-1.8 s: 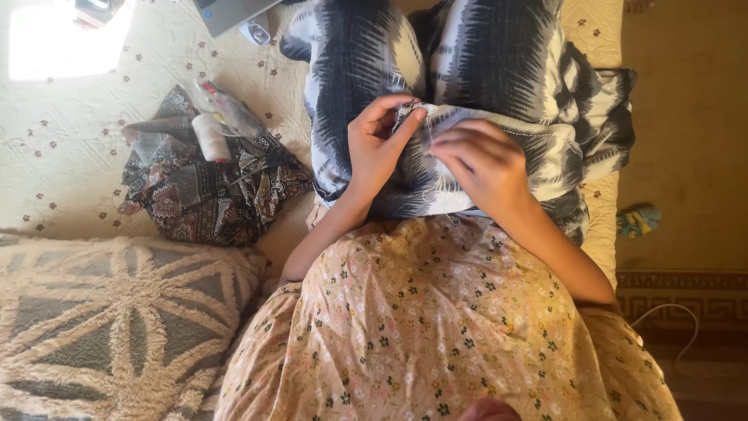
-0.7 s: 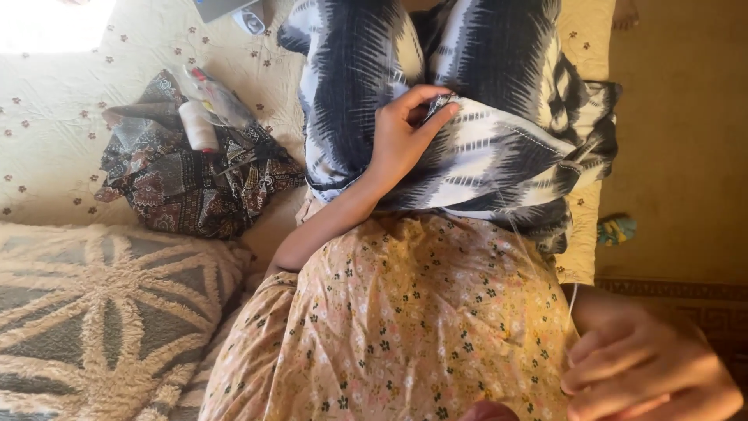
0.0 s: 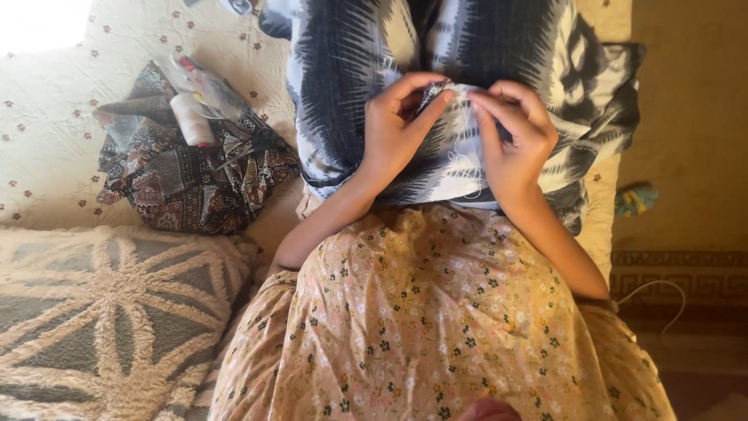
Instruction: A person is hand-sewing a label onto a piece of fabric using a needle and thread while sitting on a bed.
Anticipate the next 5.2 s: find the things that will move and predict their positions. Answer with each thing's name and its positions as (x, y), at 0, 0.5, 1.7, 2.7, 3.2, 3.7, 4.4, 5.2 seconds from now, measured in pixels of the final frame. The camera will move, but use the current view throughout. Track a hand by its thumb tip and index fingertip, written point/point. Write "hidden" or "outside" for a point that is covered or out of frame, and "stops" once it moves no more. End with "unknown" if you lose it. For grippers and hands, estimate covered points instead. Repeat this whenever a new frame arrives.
black and white patterned fabric: (456, 146) (459, 146) (462, 149) (465, 155) (460, 158) (447, 160) (482, 148) (458, 156)
sewing needle with white thread: (469, 99) (464, 99) (467, 103) (473, 110) (470, 111) (457, 107) (683, 252) (454, 109)
left hand: (450, 95)/(448, 80) (451, 96)/(449, 82) (455, 100)/(454, 86) (459, 104)/(458, 84) (458, 109)/(455, 88) (454, 105)/(448, 85) (442, 98)/(435, 80) (445, 102)/(441, 84)
right hand: (476, 100)/(473, 89) (473, 102)/(471, 95) (480, 100)/(473, 100) (468, 112)/(479, 102) (471, 109)/(479, 100) (467, 110)/(469, 109) (574, 137)/(569, 139) (459, 106)/(465, 111)

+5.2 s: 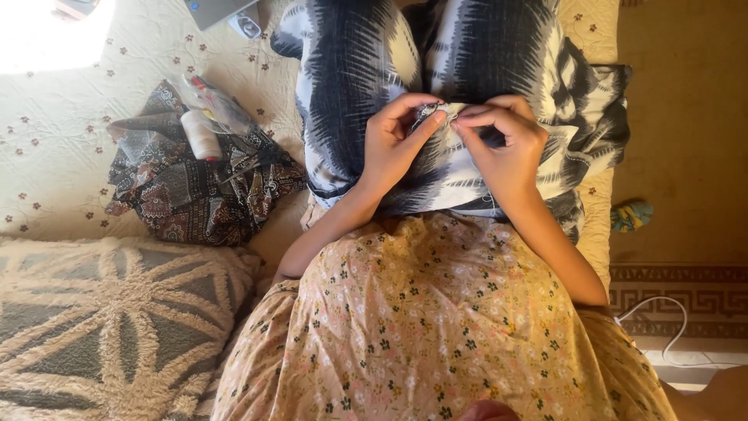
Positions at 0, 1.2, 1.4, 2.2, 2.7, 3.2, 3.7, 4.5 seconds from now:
black and white patterned fabric: (456, 164) (459, 165) (460, 163) (457, 170) (448, 168) (450, 170) (439, 167) (442, 169)
sewing needle with white thread: (451, 120) (439, 113) (439, 112) (434, 121) (431, 124) (428, 127) (428, 128) (439, 130)
left hand: (443, 114)/(438, 97) (421, 112)/(424, 103) (425, 114)/(427, 105) (431, 107)/(435, 103) (427, 115)/(430, 107) (426, 108)/(426, 100) (270, 44)/(277, 33) (188, 112)/(190, 108)
right hand: (455, 118)/(461, 122) (441, 114)/(447, 108) (437, 116)/(446, 111) (434, 118)/(441, 122) (432, 120)/(437, 125) (428, 120)/(435, 125) (429, 130)/(437, 123) (441, 129)/(451, 123)

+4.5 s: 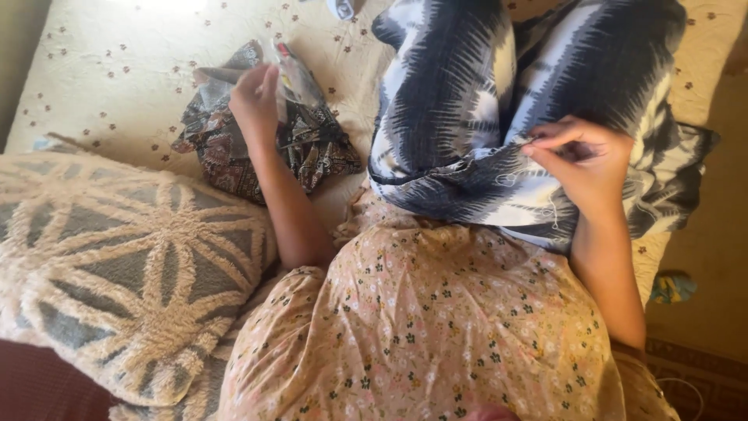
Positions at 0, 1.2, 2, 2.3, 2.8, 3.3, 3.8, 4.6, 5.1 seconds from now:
black and white patterned fabric: (514, 187) (525, 186) (523, 177) (524, 178) (524, 180) (525, 182) (530, 185) (524, 178) (523, 182)
sewing needle with white thread: (522, 147) (527, 142) (532, 123) (533, 124) (530, 121) (531, 127) (532, 139) (538, 138) (529, 137)
left hand: (277, 74)/(279, 71) (525, 119)/(499, 134) (517, 118)/(512, 109) (516, 118)/(511, 111) (523, 119)/(523, 109) (520, 118)/(520, 112) (522, 127)/(522, 119) (519, 122)/(520, 109) (526, 127)/(525, 113)
right hand: (524, 147)/(538, 144) (535, 146)/(539, 139) (533, 128)/(539, 123) (534, 127)/(539, 122) (532, 122)/(538, 119) (535, 125)/(539, 124) (532, 137)/(543, 134) (537, 134)/(546, 135) (533, 136)/(537, 137)

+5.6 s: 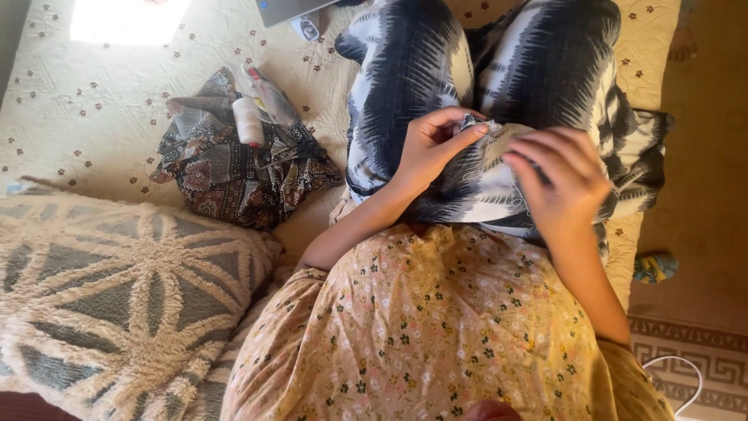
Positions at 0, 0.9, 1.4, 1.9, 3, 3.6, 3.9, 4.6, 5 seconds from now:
black and white patterned fabric: (491, 175) (476, 185) (514, 169) (515, 169) (520, 169) (512, 175) (518, 179) (501, 172) (496, 169)
sewing needle with white thread: (503, 156) (481, 143) (577, 192) hidden (519, 244) (560, 161) (554, 155) (501, 124) (500, 120)
left hand: (484, 131)/(484, 120) (486, 137)/(481, 113) (474, 125)/(468, 109) (470, 122)/(465, 108) (471, 122)/(465, 109) (474, 126)/(469, 109) (480, 129)/(473, 117) (488, 116)/(484, 110) (488, 115)/(483, 107)
right hand: (508, 148)/(516, 140) (485, 137)/(486, 140) (634, 163)/(631, 170) unknown

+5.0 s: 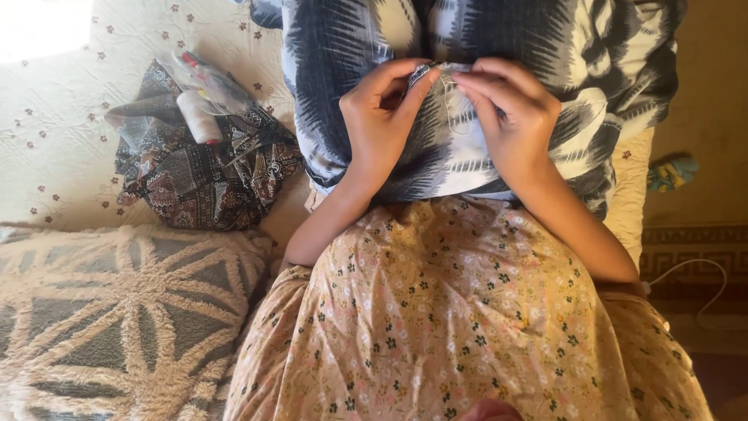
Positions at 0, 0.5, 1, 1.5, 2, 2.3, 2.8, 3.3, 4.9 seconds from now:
black and white patterned fabric: (456, 140) (450, 142) (451, 141) (455, 145) (461, 148) (462, 146) (461, 146) (463, 149) (483, 134)
sewing needle with white thread: (451, 77) (448, 77) (449, 76) (448, 72) (453, 87) (454, 91) (457, 96) (453, 99) (734, 221)
left hand: (433, 77)/(425, 67) (437, 76)/(428, 68) (438, 77)/(431, 67) (438, 74)/(432, 66) (436, 83)/(436, 69) (439, 87)/(437, 64) (437, 85)/(424, 57) (438, 91)/(427, 59) (421, 82)/(407, 61)
right hand: (461, 82)/(460, 70) (456, 78)/(454, 74) (456, 77)/(454, 73) (454, 73)/(455, 70) (457, 80)/(456, 81) (457, 86)/(459, 85) (455, 90)/(464, 88) (454, 95)/(462, 97) (719, 114)/(700, 153)

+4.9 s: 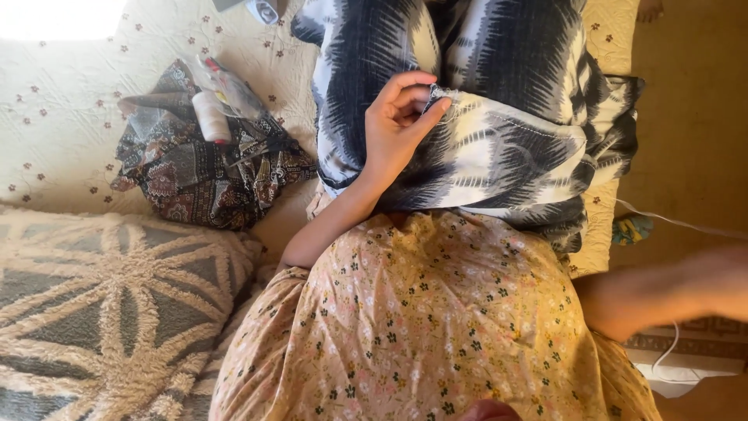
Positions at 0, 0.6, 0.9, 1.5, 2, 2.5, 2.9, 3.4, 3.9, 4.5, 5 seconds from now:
black and white patterned fabric: (491, 152) (476, 169) (490, 155) (484, 172) (502, 161) (496, 154) (474, 158) stops
sewing needle with white thread: (690, 227) (467, 146) (497, 228) (499, 155) (549, 156) (512, 126) (484, 103) stops
left hand: (444, 103)/(434, 86) (444, 110)/(433, 91) (442, 109)/(433, 91) (458, 130)/(451, 105) (471, 106)/(467, 83) (466, 96)/(461, 72) (465, 100)/(459, 77) (469, 98)/(462, 77) stops
right hand: (677, 145)/(664, 173) (471, 145)/(476, 144) (504, 238)/(503, 231) (501, 154)/(504, 151) (556, 154)/(558, 162) unknown

